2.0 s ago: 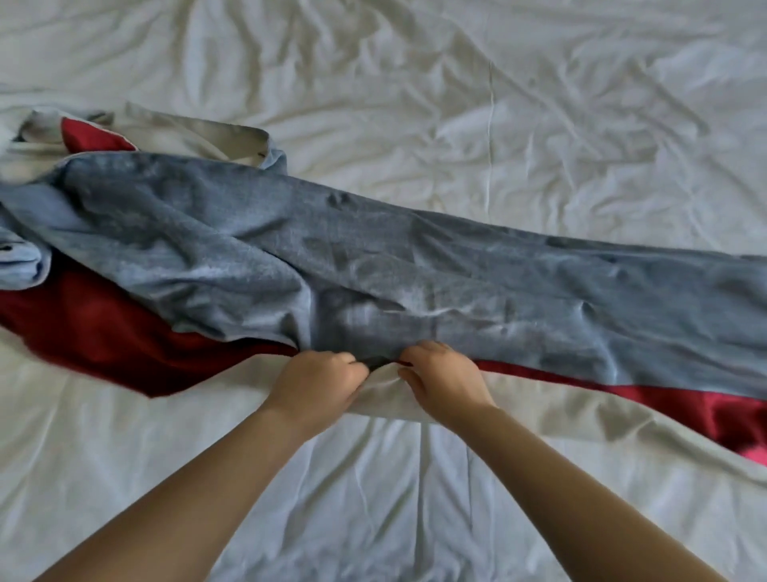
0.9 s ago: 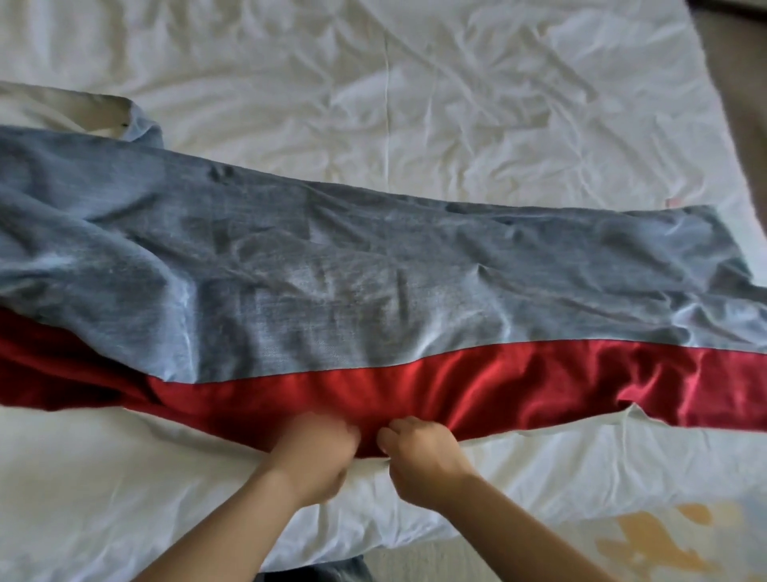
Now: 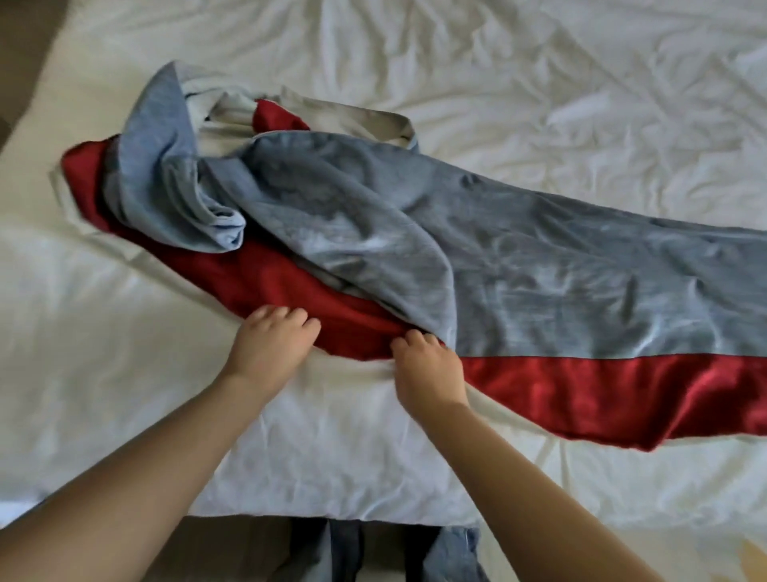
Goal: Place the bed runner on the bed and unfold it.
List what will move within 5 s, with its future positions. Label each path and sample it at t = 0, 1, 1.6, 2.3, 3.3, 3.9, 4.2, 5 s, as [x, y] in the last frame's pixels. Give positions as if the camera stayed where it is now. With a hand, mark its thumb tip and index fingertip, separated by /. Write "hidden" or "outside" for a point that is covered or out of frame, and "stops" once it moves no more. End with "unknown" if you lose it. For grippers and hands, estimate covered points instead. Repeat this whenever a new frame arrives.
blue-grey and red bed runner: [401, 258] [362, 263] [382, 256] [416, 303] [421, 288] [523, 275] [508, 280] [399, 215]
left hand: [284, 344]/[290, 349] [239, 258]/[260, 255] [308, 188]/[308, 190] [425, 241]/[438, 241] [288, 166]/[291, 140] [531, 316]/[547, 303] [369, 175]/[363, 151] [165, 81]/[168, 54]
right hand: [405, 363]/[395, 347] [318, 280]/[323, 288] [370, 194]/[370, 177] [558, 254]/[545, 243] [401, 192]/[389, 190] [579, 187]/[549, 173] [416, 117]/[383, 95] [246, 30]/[241, 32]

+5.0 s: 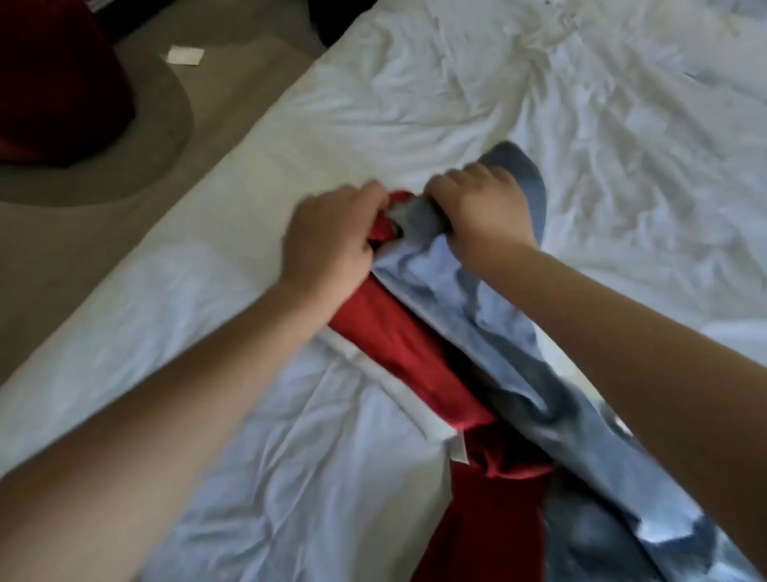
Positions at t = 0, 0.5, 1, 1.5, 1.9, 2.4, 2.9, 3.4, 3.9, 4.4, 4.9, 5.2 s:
blue-grey and red bed runner: [539, 444] [485, 411] [474, 391] [370, 327] [286, 345] [307, 323] [378, 332] [376, 364] [364, 385] [366, 406] [380, 433] [391, 430]
left hand: [365, 231]/[377, 208] [308, 317]/[310, 303] [284, 275]/[285, 228] [98, 251]/[102, 231] outside [178, 364]/[153, 363] [201, 402]/[199, 397] [110, 407]/[118, 412] [98, 464]/[106, 452] [152, 544]/[153, 545] [314, 345]/[362, 319] [360, 325]/[373, 329]
right hand: [451, 203]/[442, 197] [354, 308]/[345, 282] [365, 260]/[337, 208] [212, 172]/[208, 163] [122, 214]/[111, 207] [227, 374]/[244, 363] [272, 407]/[275, 397] [187, 428]/[206, 419] [186, 475]/[193, 461] outside/[271, 579] [414, 428]/[427, 387] [475, 378]/[467, 374]

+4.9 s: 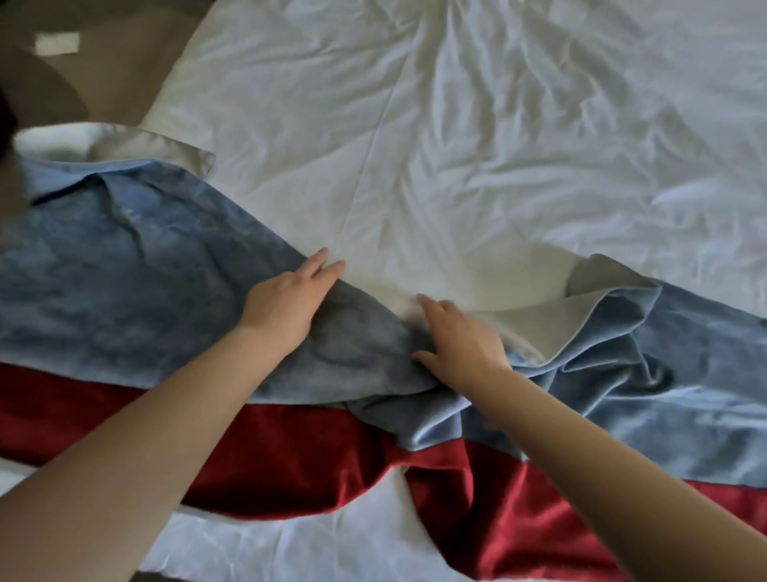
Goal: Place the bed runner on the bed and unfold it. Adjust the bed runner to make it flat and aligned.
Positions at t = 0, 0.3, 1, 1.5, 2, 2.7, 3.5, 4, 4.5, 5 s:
blue-grey and red bed runner: [383, 378] [394, 372] [466, 374] [515, 365] [535, 364] [535, 364] [673, 402] [746, 421] outside outside
left hand: [296, 293]/[339, 256] [338, 263]/[352, 265] [570, 302]/[571, 249] [534, 240]/[539, 237] [614, 316]/[598, 278] outside outside outside outside outside
right hand: [418, 348]/[422, 308] [465, 286]/[457, 287] [630, 354]/[601, 295] [718, 261]/[705, 260] [680, 347]/[668, 297] outside outside outside outside outside

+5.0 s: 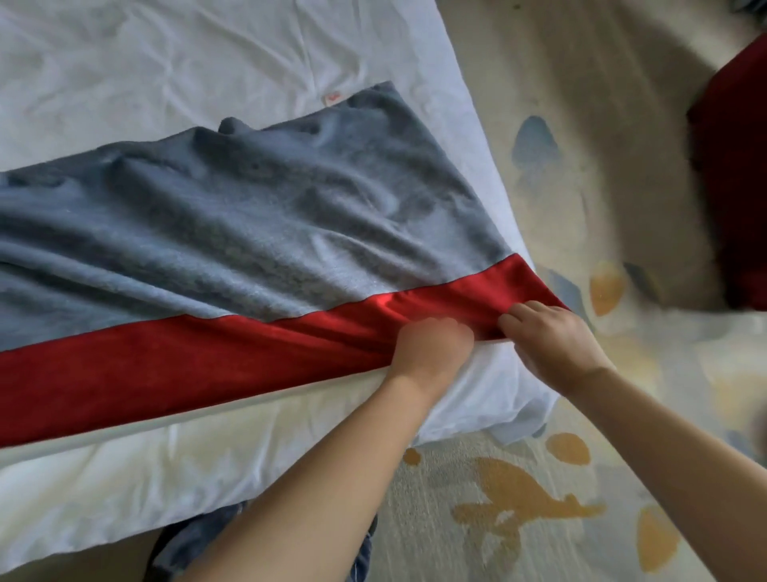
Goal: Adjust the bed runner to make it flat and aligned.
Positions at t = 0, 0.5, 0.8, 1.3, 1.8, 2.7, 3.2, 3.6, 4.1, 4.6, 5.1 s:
blue-grey and red bed runner: [228, 270] [259, 268] [237, 262] [245, 263] [309, 221] [299, 224] [269, 206] [232, 204] [237, 222] [256, 240] [208, 261]
left hand: [429, 386]/[442, 370] [513, 329]/[479, 323] [385, 196]/[380, 184] [311, 143]/[312, 131] [415, 124]/[427, 120] [339, 106]/[347, 110] [365, 112]/[375, 87] [372, 144]/[363, 135] [405, 359]/[412, 347] [476, 367]/[483, 360] [337, 438]/[358, 418]
right hand: [536, 341]/[524, 341] [515, 353]/[516, 337] [446, 220]/[451, 223] [380, 134]/[350, 111] [493, 106]/[483, 109] [445, 85]/[433, 90] [478, 63]/[466, 68] [410, 145]/[397, 124] [480, 345]/[477, 327] [548, 350]/[539, 342] [474, 383]/[480, 378]

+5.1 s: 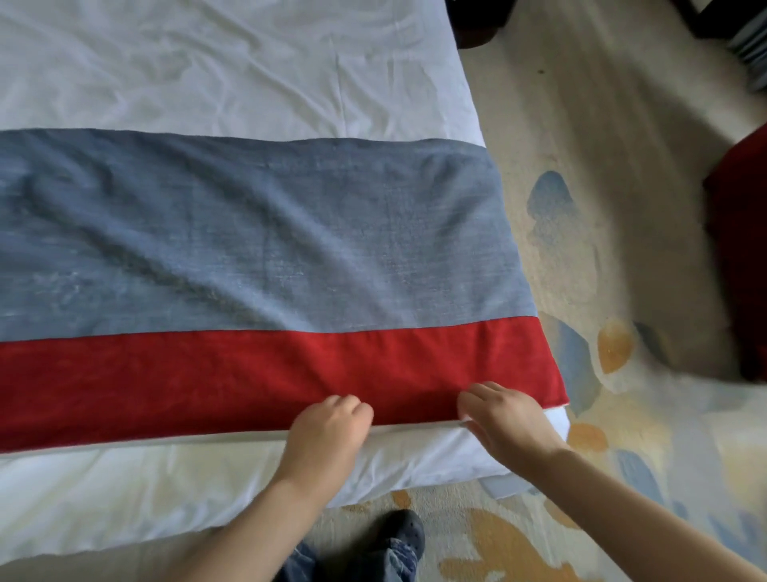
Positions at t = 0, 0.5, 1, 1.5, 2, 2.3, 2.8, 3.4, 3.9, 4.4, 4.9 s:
blue-grey and red bed runner: [228, 282] [149, 283] [112, 289] [123, 303] [237, 314] [237, 314] [278, 294] [287, 289] [277, 280] [284, 273] [294, 260]
left hand: [328, 470]/[350, 452] [233, 459]/[223, 446] [151, 478]/[153, 465] [112, 518]/[91, 496] [237, 193]/[248, 201] [304, 158]/[299, 139] [311, 138]/[304, 139] [308, 133]/[304, 141] [291, 133]/[292, 139] [294, 137]/[293, 142] [331, 140]/[323, 144]
right hand: [468, 430]/[474, 425] [278, 432]/[282, 408] [212, 453]/[225, 431] [160, 480]/[179, 454] [366, 187]/[361, 190] [381, 163]/[382, 144] [408, 140]/[410, 143] [435, 142]/[435, 143] [437, 143]/[435, 142] [440, 138]/[440, 142] [439, 140]/[446, 145]

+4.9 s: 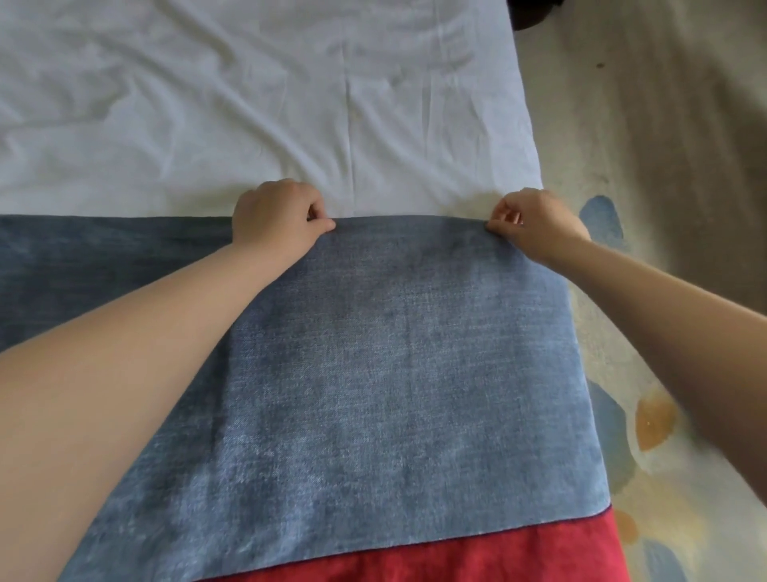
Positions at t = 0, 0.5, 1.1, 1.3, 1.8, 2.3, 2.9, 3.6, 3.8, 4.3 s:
blue-grey and red bed runner: [270, 396] [119, 491] [119, 491] [119, 491] [134, 490] [59, 475] outside outside outside outside
left hand: [332, 218]/[319, 224] [360, 233]/[344, 214] outside/[387, 540] outside outside outside outside outside outside outside
right hand: [488, 218]/[497, 224] [531, 230]/[539, 209] [470, 546]/[480, 482] outside outside outside outside outside outside outside

